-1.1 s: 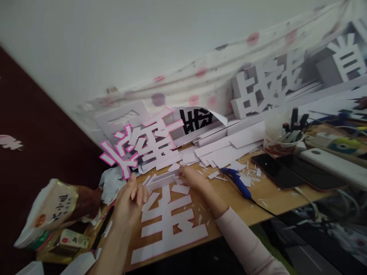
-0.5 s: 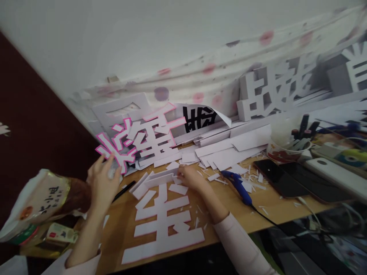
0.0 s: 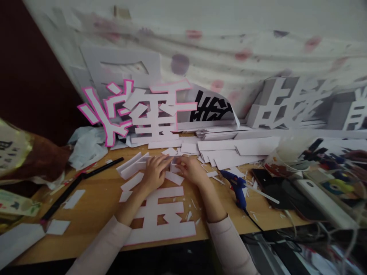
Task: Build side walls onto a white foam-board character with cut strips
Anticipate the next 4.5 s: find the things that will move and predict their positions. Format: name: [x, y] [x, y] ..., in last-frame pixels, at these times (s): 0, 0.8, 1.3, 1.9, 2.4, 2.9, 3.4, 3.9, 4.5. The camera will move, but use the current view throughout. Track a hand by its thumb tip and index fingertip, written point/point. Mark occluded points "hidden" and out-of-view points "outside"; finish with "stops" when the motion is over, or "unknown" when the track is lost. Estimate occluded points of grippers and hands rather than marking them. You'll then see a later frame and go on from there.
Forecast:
yellow utility knife: hidden hidden [201, 189] [207, 183] [190, 187] [198, 192] [202, 219] [210, 215] [193, 190]
short white foam-board strip: [174, 161] [170, 162] [169, 163] [174, 163] [175, 166] [160, 157] [186, 194] [192, 204] [175, 197]
left hand: [162, 169]/[173, 158] [162, 172]/[173, 159] [171, 166]/[175, 161] [175, 165]/[174, 167] [178, 166]/[176, 168] [161, 152]/[157, 149] [193, 184]/[179, 184] [196, 185]/[183, 186] [180, 183]/[169, 183]
right hand: [178, 166]/[176, 167] [176, 166]/[176, 168] [200, 168]/[200, 167] [204, 186]/[205, 189] [181, 189]/[182, 190] [192, 187]/[189, 186] [193, 231]/[192, 216] [203, 227]/[200, 214] [192, 191]/[191, 197]

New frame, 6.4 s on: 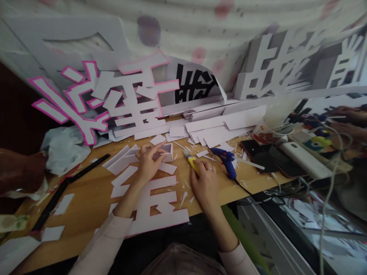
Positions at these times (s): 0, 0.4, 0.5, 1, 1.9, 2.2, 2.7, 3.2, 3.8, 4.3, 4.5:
yellow utility knife: [193, 163] [192, 162] [192, 162] [192, 164] [206, 178] stops
left hand: [165, 154]/[165, 142] [164, 155]/[166, 144] [164, 155]/[166, 144] [165, 155]/[166, 145] [165, 153]/[166, 147] [163, 155]/[165, 145] [150, 160]/[161, 148] [154, 158]/[161, 150] [154, 155]/[161, 150] [154, 158]/[163, 150] [153, 161]/[163, 149]
right hand: [195, 168]/[193, 161] [194, 168]/[193, 161] [194, 168]/[193, 161] [194, 168]/[193, 161] [181, 154]/[175, 148] [170, 156]/[165, 151] [166, 155]/[163, 154] stops

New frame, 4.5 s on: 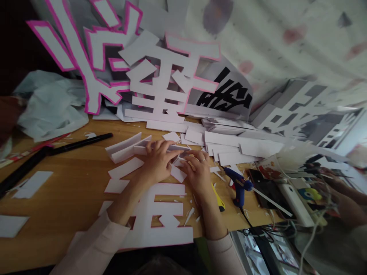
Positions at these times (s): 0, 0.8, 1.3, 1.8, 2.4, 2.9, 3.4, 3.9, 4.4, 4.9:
yellow utility knife: [218, 198] [209, 178] [216, 178] [208, 198] [219, 199] [217, 195] [220, 202] [216, 207] [212, 186] [214, 186]
short white foam-board strip: [179, 154] [178, 156] [186, 162] [204, 174] [225, 185] [230, 187] [229, 188] [223, 185] [198, 169] [186, 160]
left hand: [165, 161]/[182, 152] [182, 159]/[182, 157] [187, 165]/[184, 164] [203, 175]/[203, 173] [221, 185]/[226, 186] [224, 188]/[228, 191] [222, 192]/[229, 194] [216, 189]/[219, 192] [197, 173]/[188, 169] [189, 165]/[183, 163]
right hand: [185, 160]/[181, 159] [209, 172]/[206, 166] [223, 191]/[220, 179] [222, 218]/[216, 192] [235, 223]/[229, 196] [232, 216]/[228, 192] [237, 227]/[231, 198] [236, 236]/[231, 204] [224, 202]/[220, 183] [223, 198]/[223, 181]

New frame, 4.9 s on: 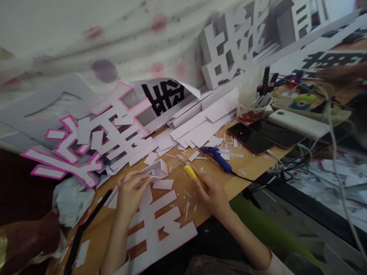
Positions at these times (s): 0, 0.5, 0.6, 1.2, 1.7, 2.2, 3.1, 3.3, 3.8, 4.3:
short white foam-board strip: [148, 174] [154, 172] [155, 173] [156, 173] [155, 172] [155, 173] [157, 172] [156, 172] [157, 172] [154, 171]
left hand: [151, 176]/[150, 177] [158, 172]/[157, 165] [159, 172]/[158, 165] [157, 172]/[158, 165] [157, 173]/[157, 165] [157, 172]/[157, 165] [157, 173]/[159, 165] [157, 173]/[157, 163] [158, 174]/[155, 166] [158, 173]/[159, 173]
right hand: [194, 180]/[190, 166] [193, 182]/[188, 168] [193, 182]/[189, 169] [192, 183]/[189, 169] [191, 183]/[188, 170] [191, 183]/[188, 170] [190, 184]/[189, 171] stops

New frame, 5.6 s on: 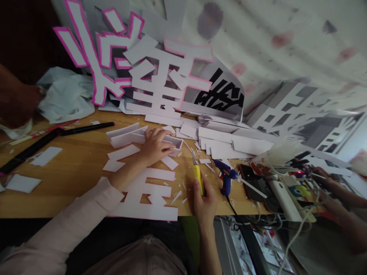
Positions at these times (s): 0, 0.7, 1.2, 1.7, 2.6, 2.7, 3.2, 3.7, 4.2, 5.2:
yellow utility knife: [197, 175] [194, 177] [197, 183] stops
blue hot glue gun: [227, 173] [227, 173] [226, 172] [251, 188] [250, 197] [249, 197] [247, 200] [246, 200] [242, 198] [230, 187]
short white foam-board strip: [172, 144] [169, 145] [172, 144] [173, 147] [172, 145] [173, 145] [173, 145] [174, 145] [174, 145] [167, 161]
left hand: [173, 148]/[172, 150] [173, 148]/[174, 147] [173, 148]/[176, 143] [174, 148]/[175, 148] [172, 146]/[173, 147] [173, 147]/[174, 146] [175, 147]/[175, 149] [176, 146]/[175, 149] [175, 145]/[175, 148] [166, 161]/[161, 159]
right hand: [196, 181]/[199, 171] [208, 184]/[208, 182] [223, 169]/[223, 171] [242, 183]/[239, 186] [241, 193]/[236, 195] [240, 193]/[234, 195] [238, 194]/[232, 196] [238, 195]/[231, 196] [235, 193]/[231, 192] [223, 202]/[226, 211]

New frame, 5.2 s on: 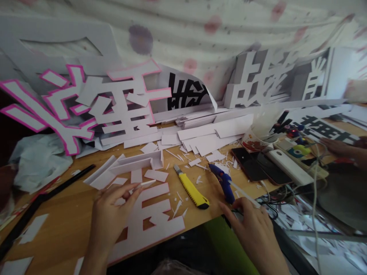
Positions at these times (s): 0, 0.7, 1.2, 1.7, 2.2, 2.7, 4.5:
yellow utility knife: [192, 189] [191, 188] [177, 231] [185, 220] [189, 218] [186, 223] [180, 234]
short white foam-board strip: [146, 185] [151, 193] [156, 196] [157, 203] [156, 204] [162, 201] [151, 212]
left hand: [142, 186]/[140, 184] [144, 200]/[140, 196] [144, 207]/[144, 206] [145, 213]/[148, 213] [145, 215]/[148, 215] [148, 216]/[151, 218] [135, 230]/[137, 231]
right hand: [219, 200]/[228, 206] [194, 203]/[190, 187] [183, 249]/[173, 215] [195, 236]/[183, 205] [195, 237]/[183, 205] [193, 238]/[181, 207] [189, 249]/[178, 215]

